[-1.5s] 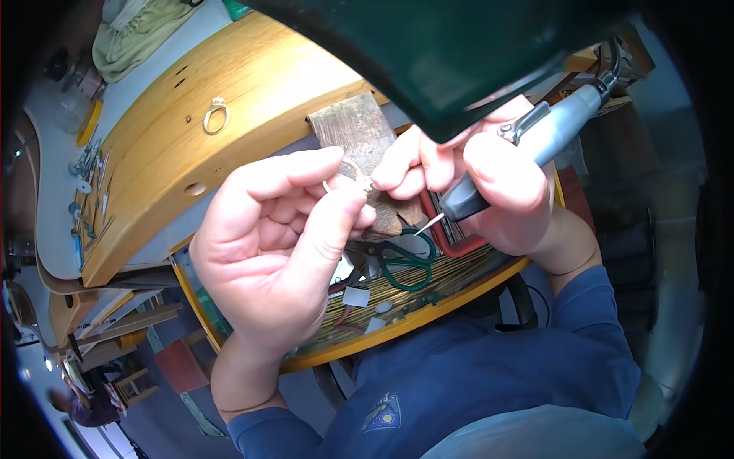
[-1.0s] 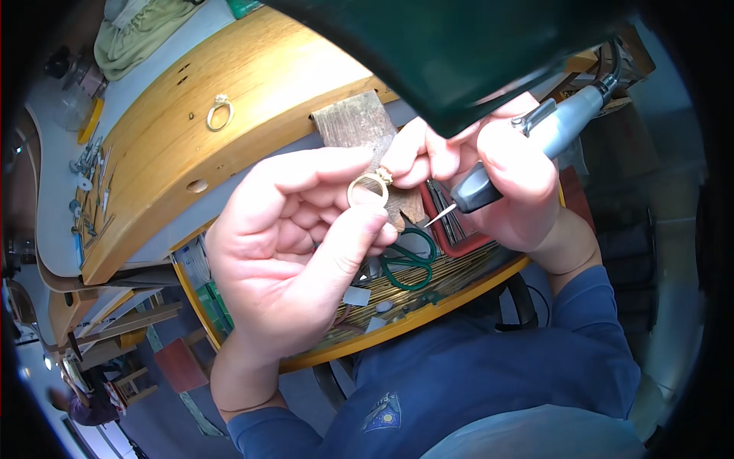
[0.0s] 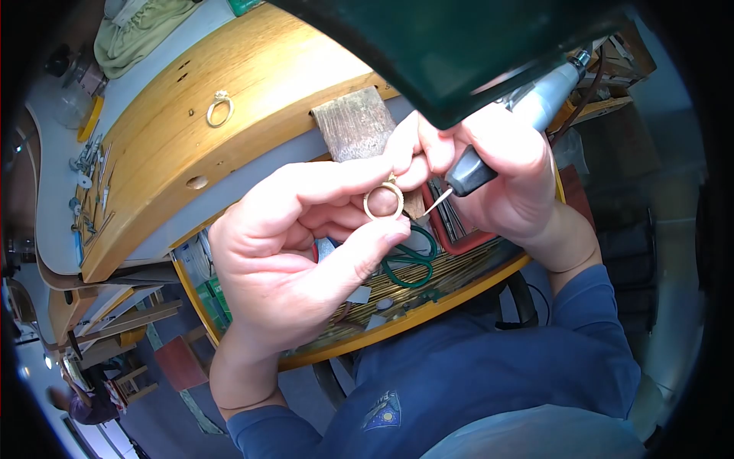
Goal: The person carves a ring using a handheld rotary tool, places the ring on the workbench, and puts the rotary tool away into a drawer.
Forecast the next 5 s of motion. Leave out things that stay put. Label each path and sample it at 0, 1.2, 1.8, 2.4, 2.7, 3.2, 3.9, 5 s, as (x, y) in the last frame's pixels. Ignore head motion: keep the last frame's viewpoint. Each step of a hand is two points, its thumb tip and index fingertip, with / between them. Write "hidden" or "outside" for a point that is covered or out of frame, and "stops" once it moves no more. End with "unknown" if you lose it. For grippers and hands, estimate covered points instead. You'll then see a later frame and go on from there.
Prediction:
left hand: (389, 230)/(374, 162) (381, 221)/(352, 189) (380, 221)/(354, 192) (380, 221)/(354, 192) (378, 223)/(352, 194) (385, 230)/(356, 195) stops
right hand: (487, 117)/(446, 148) (451, 125)/(400, 152) (439, 125)/(396, 163) (443, 123)/(400, 160) (442, 119)/(401, 160) (461, 119)/(439, 159) (449, 120)/(402, 169) (463, 127)/(449, 164)

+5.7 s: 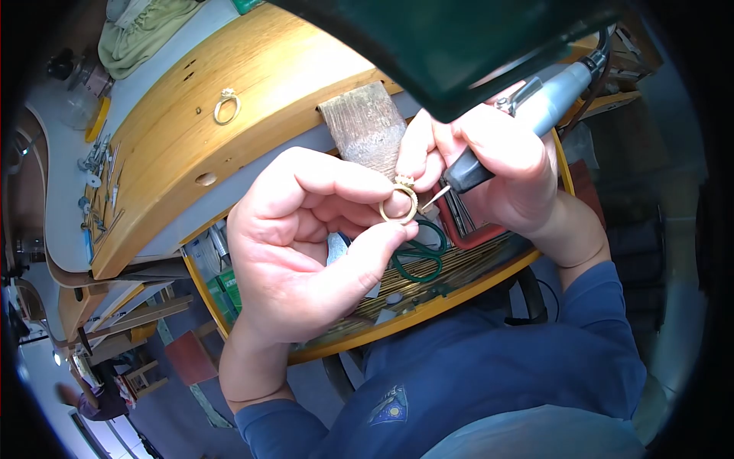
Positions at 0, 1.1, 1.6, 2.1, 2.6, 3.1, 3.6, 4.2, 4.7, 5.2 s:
left hand: (385, 227)/(370, 189) (375, 217)/(355, 183) (387, 226)/(386, 161) (381, 217)/(372, 160) (378, 213)/(369, 156) (380, 215)/(371, 158) (383, 216)/(374, 159) stops
right hand: (468, 119)/(453, 157) (494, 114)/(461, 149) (488, 110)/(469, 162) (470, 118)/(449, 160) (461, 130)/(419, 166) (455, 123)/(420, 170) (452, 121)/(438, 174) (453, 134)/(451, 129) (453, 139)/(452, 133) (454, 117)/(466, 157)

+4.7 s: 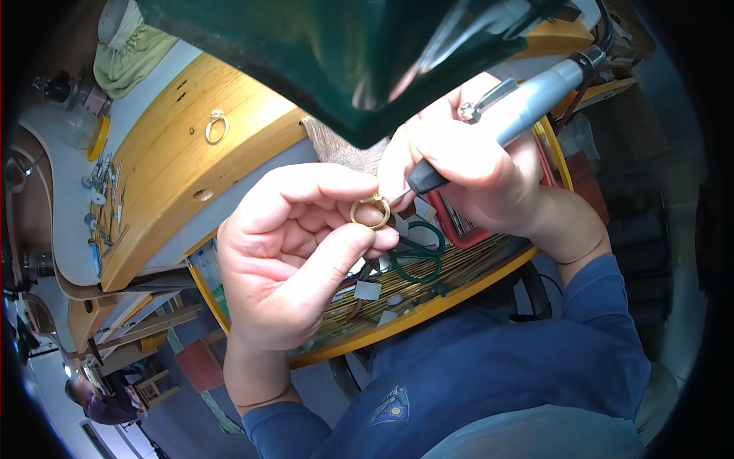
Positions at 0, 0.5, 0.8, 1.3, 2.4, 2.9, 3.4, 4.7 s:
right hand: (423, 147)/(425, 139) (424, 124)/(441, 162) (426, 127)/(430, 173) (427, 144)/(433, 145) (428, 160)/(432, 145) (423, 157)/(432, 144) (421, 158)/(426, 146) (433, 124)/(430, 165)

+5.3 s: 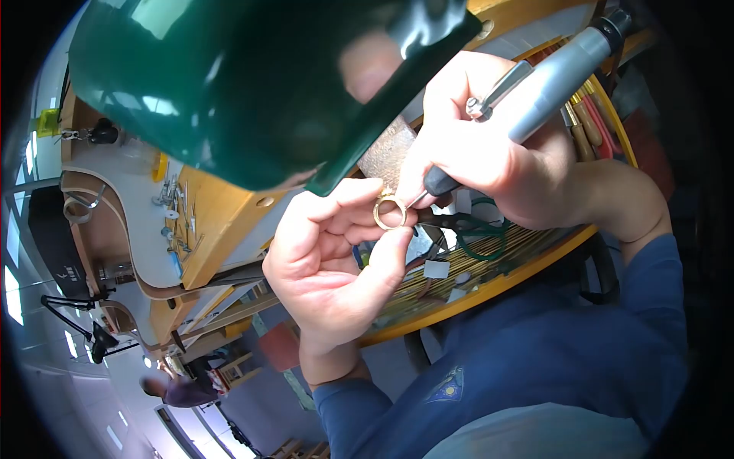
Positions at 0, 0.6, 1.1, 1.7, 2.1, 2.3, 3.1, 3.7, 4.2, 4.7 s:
gold ring: (390, 211) (392, 208) (391, 209) (393, 211) (393, 210) (394, 209) (398, 217) (402, 219) stops
silver and black rotary tool: (525, 106) (529, 102) (529, 106) (534, 112) (527, 107) (533, 107) (537, 107) (547, 115) (541, 122) (543, 124)
left hand: (404, 231)/(366, 185) (402, 227)/(370, 179) (402, 231)/(367, 183) (405, 230)/(367, 183) (407, 230)/(367, 183) (404, 229)/(369, 180) (383, 209)/(381, 183) (383, 208)/(381, 189) stops
right hand: (438, 150)/(447, 148) (447, 166)/(459, 145) (444, 180)/(449, 148) (446, 193)/(448, 150) (440, 185)/(452, 165) (450, 182)/(452, 149) (448, 157)/(466, 146) (467, 188)/(461, 154) (450, 211)/(448, 157) (450, 215)/(446, 155)

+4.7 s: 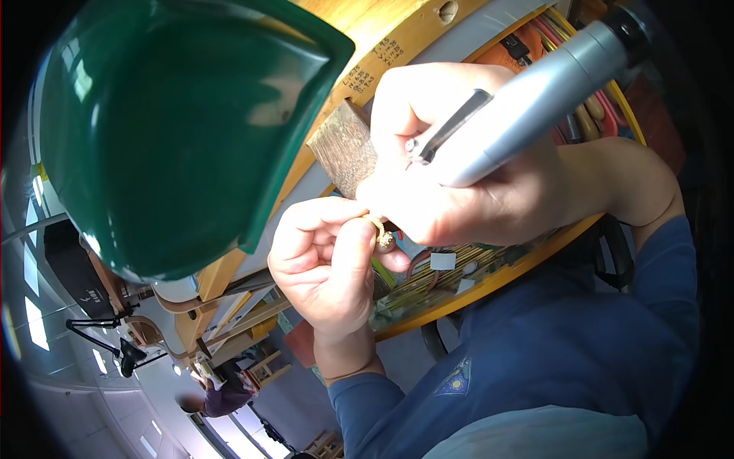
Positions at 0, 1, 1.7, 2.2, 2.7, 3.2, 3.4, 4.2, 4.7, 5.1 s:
gold ring: (378, 232) (360, 221) stops
silver and black rotary tool: (510, 118) (490, 94) (487, 106) (495, 116) (498, 115) (501, 114) (500, 116) (498, 101) (487, 121) (493, 114)
left hand: (357, 222)/(350, 206) (358, 232)/(337, 190) (378, 240)/(342, 201) (376, 241)/(342, 207) (371, 229)/(340, 198) (370, 229)/(337, 199) (368, 228)/(338, 199) (370, 230)/(341, 194) (370, 236)/(345, 200) (370, 236)/(346, 200)
right hand: (405, 236)/(404, 168) (389, 151)/(414, 138) (398, 174)/(416, 151) (397, 175)/(414, 155) unknown

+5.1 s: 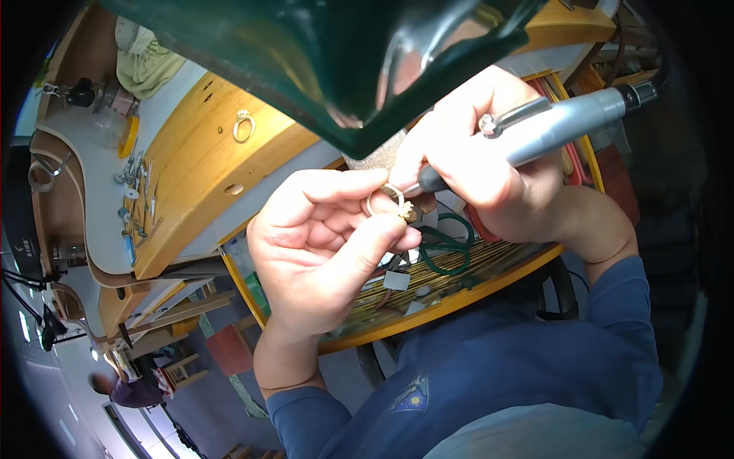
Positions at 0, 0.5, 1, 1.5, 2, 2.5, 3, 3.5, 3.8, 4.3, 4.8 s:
gold ring: (388, 202) (385, 202) (384, 200) (383, 201) (373, 192) (371, 187) (381, 205) stops
left hand: (388, 219)/(374, 176) (384, 212)/(371, 170) (384, 219)/(370, 177) (383, 219)/(369, 177) (378, 215)/(361, 165) (373, 215)/(350, 164) (395, 230)/(356, 197) (401, 230)/(363, 206) stops
right hand: (449, 145)/(461, 136) (448, 147)/(460, 137) (447, 150)/(460, 139) (442, 153)/(462, 140) (454, 130)/(461, 137) (465, 134)/(466, 124) (454, 151)/(461, 144) (445, 154)/(462, 139) stops

